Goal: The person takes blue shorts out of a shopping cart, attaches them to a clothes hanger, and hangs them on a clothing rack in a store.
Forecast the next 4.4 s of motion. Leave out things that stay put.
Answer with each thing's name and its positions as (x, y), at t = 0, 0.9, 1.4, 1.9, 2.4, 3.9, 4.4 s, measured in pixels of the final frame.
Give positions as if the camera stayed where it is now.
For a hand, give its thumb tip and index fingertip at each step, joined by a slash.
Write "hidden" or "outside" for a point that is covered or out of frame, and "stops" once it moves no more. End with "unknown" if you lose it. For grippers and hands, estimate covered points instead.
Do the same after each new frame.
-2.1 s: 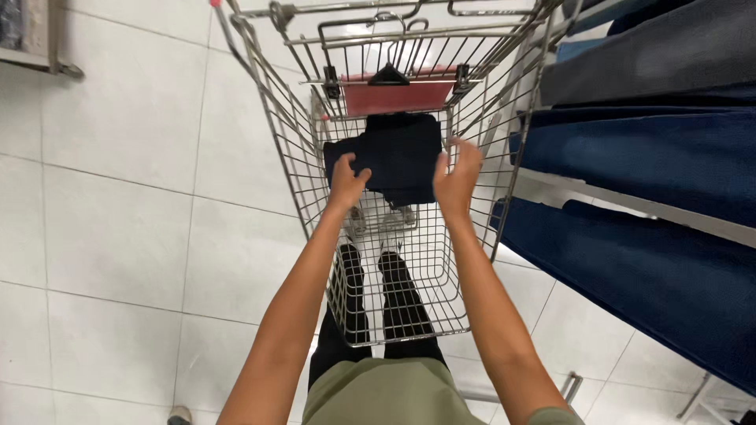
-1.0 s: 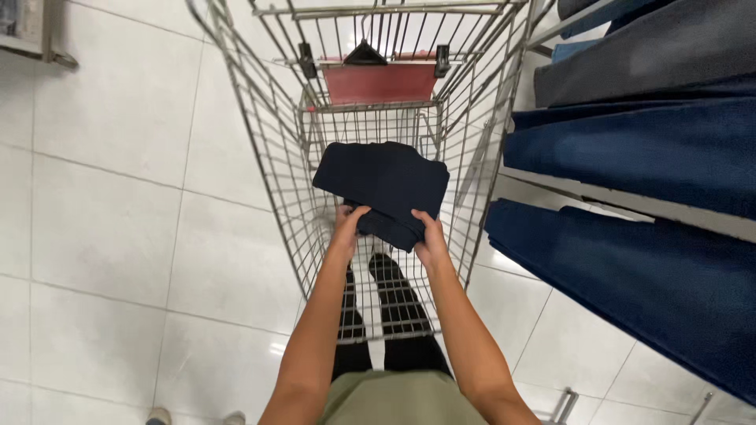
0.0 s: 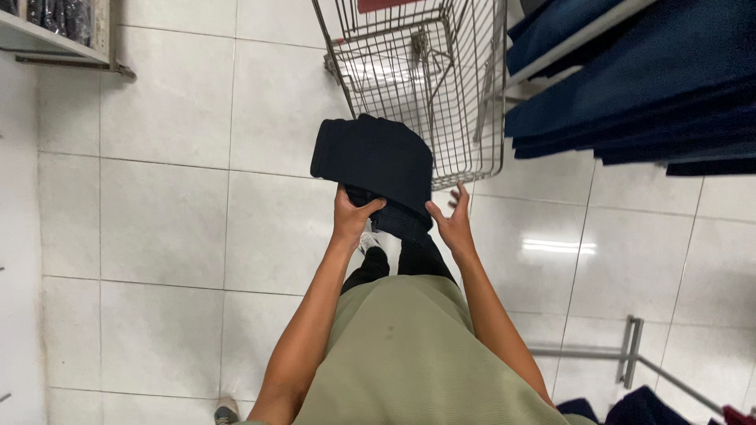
dark navy shorts: (378, 168) (379, 291) (373, 326) (343, 329) (318, 327) (369, 381) (416, 415)
left hand: (385, 202)/(358, 169) (379, 300)/(357, 282) (354, 347)/(331, 330) (357, 361)/(337, 351) (309, 337)/(289, 319) (278, 353)/(258, 336) (307, 369)/(294, 362)
right hand: (426, 202)/(460, 184) (415, 296)/(403, 288) (424, 320)/(426, 305) (357, 350)/(370, 321) (363, 331)/(362, 327) (475, 349)/(478, 346) (535, 365)/(537, 368)

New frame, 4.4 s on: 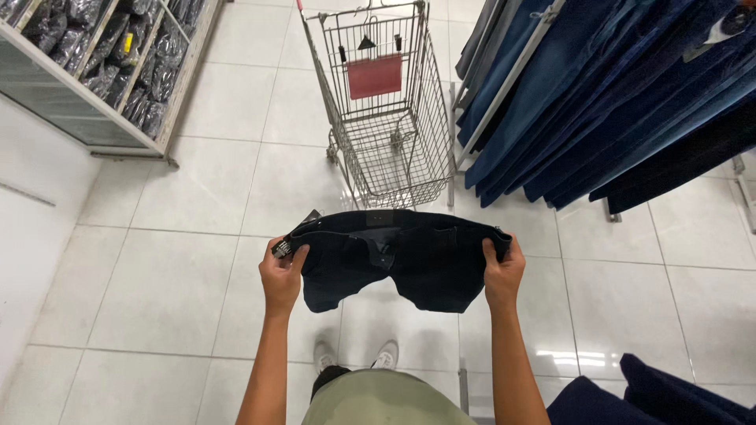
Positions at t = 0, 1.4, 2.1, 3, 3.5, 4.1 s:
dark navy shorts: (392, 254) (394, 101) stops
black and metal clip hanger: (366, 44) (366, 44) (366, 44) (364, 49) (372, 60) (380, 119)
left hand: (305, 248)/(296, 242) (335, 89)/(323, 87) (364, 96)/(362, 92) (343, 48)/(339, 40) (349, 62)/(337, 69) (373, 114)/(369, 118)
right hand: (488, 238)/(489, 240) (431, 78)/(439, 74) (416, 70)/(416, 68) (364, 46)/(363, 44) (371, 51)/(370, 49) (373, 103)/(369, 102)

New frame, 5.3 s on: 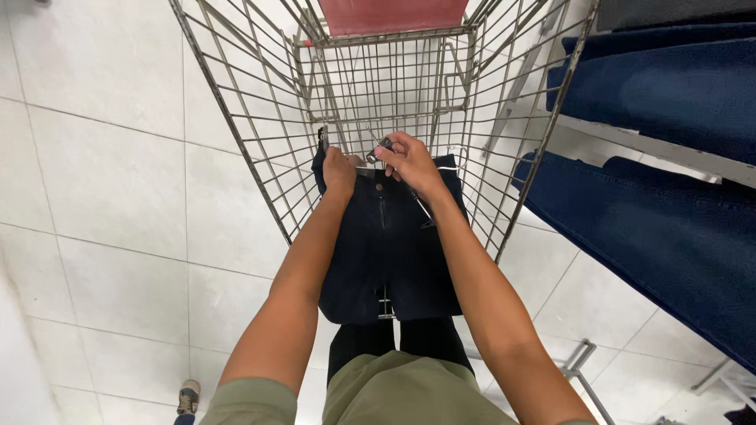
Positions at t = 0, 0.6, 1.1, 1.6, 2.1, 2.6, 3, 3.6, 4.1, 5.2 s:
dark navy shorts: (387, 242) (386, 243) (387, 243) (384, 244) (358, 356) (352, 391) (350, 376) (347, 416) outside (369, 388)
black and metal clip hanger: (409, 187) (403, 193) (401, 194) (409, 202) (459, 208) (446, 207) (433, 202) (425, 208) (410, 209) (376, 175)
left hand: (344, 175)/(344, 165) (346, 171)/(344, 151) (342, 177)/(339, 170) (359, 160)/(362, 158) (356, 204)/(342, 188) (347, 207)/(333, 193) (340, 207)/(337, 201) (342, 220)/(309, 198) (338, 228)/(300, 218) (325, 191)/(324, 171)
right hand: (377, 150)/(380, 143) (388, 147)/(380, 137) (379, 152)/(376, 143) (387, 159)/(385, 145) (404, 214)/(399, 170) (375, 217)/(366, 178) (359, 197)/(352, 162) (349, 202)/(346, 172) (339, 213)/(334, 184) (428, 226)/(414, 206)

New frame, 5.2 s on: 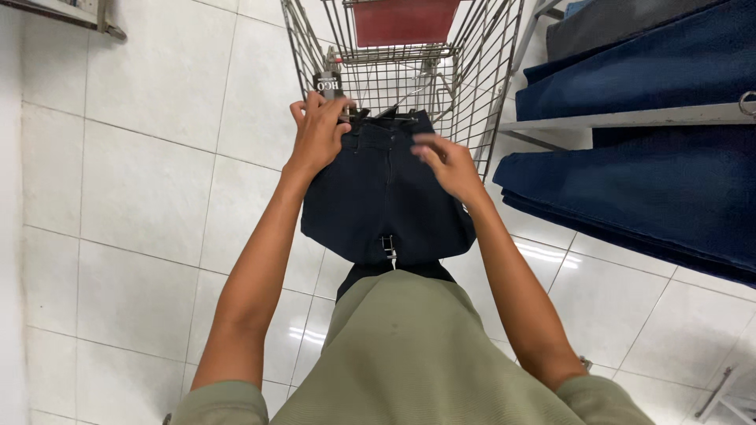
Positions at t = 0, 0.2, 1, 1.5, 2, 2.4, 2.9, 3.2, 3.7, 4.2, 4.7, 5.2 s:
dark navy shorts: (387, 191) (386, 188) (389, 186) (403, 185) (407, 192) (417, 190) stops
black and metal clip hanger: (387, 114) (385, 115) (382, 117) (401, 126) (396, 122) (416, 116) (401, 111) (412, 110) (411, 111) (409, 113) stops
left hand: (352, 126)/(353, 108) (346, 131)/(353, 115) (328, 131)/(337, 109) (424, 107)/(401, 82) (445, 159)/(455, 144) (463, 130)/(459, 120) (479, 104)/(462, 106) (484, 77)/(466, 116) (480, 75)/(466, 117) (478, 78)/(464, 120) (479, 78)/(464, 120) (483, 89)/(464, 126)
right hand: (423, 151)/(412, 137) (439, 151)/(438, 130) (439, 122)/(437, 111) (456, 144)/(458, 135) (455, 144)/(456, 138) (477, 144)/(477, 137) (485, 149)/(483, 139) (485, 145)/(483, 136) (488, 144)/(483, 137) (488, 141)/(482, 136) (490, 138)/(485, 132) (489, 138)/(485, 130)

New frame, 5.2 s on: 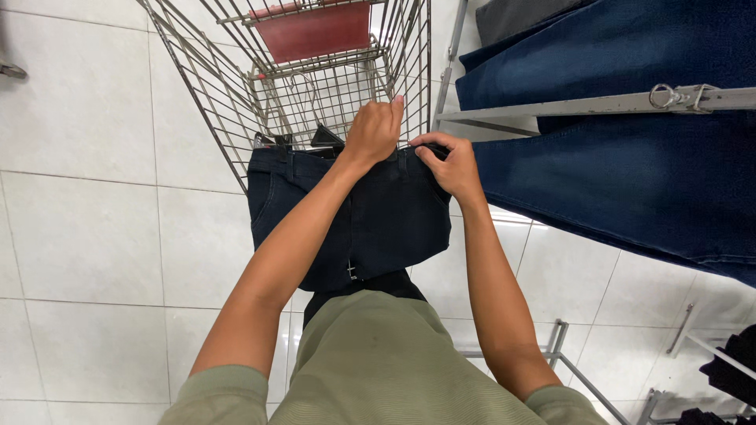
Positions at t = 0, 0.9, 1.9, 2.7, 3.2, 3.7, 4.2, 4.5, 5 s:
dark navy shorts: (354, 217) (371, 218) (334, 309) outside outside outside outside outside outside
black and metal clip hanger: (327, 139) (362, 143) (374, 228) (530, 390) outside outside outside outside outside
left hand: (401, 98)/(390, 137) (322, 143)/(300, 138) (279, 277)/(239, 277) (480, 374)/(458, 364) outside outside outside outside outside
right hand: (417, 148)/(411, 140) (426, 161)/(418, 150) (440, 288)/(453, 275) outside outside outside outside outside outside

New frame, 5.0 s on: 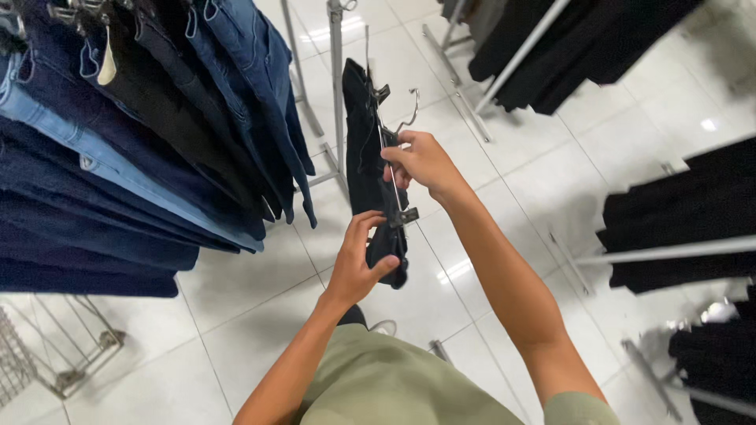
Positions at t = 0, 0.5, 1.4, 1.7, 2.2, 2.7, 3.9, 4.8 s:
dark navy shorts: (371, 177) (384, 111) (390, 93) (416, 120) (418, 166) (366, 82) (290, 51) (277, 147)
black and metal clip hanger: (389, 151) (384, 86) (351, 33) (353, 61) (348, 84) outside outside hidden
left hand: (401, 255)/(385, 221) (430, 191)/(384, 151) (373, 93)/(362, 102) (390, 107)/(382, 122) (403, 122)/(380, 132) (368, 84)/(348, 90) (325, 95)/(294, 108) (299, 178)/(293, 185)
right hand: (381, 153)/(385, 152) (378, 74)/(381, 81) (371, 28)/(371, 19) (365, 63)/(354, 33) (353, 102)/(338, 110) outside (309, 9)/(299, 2) (313, 150)/(298, 139)

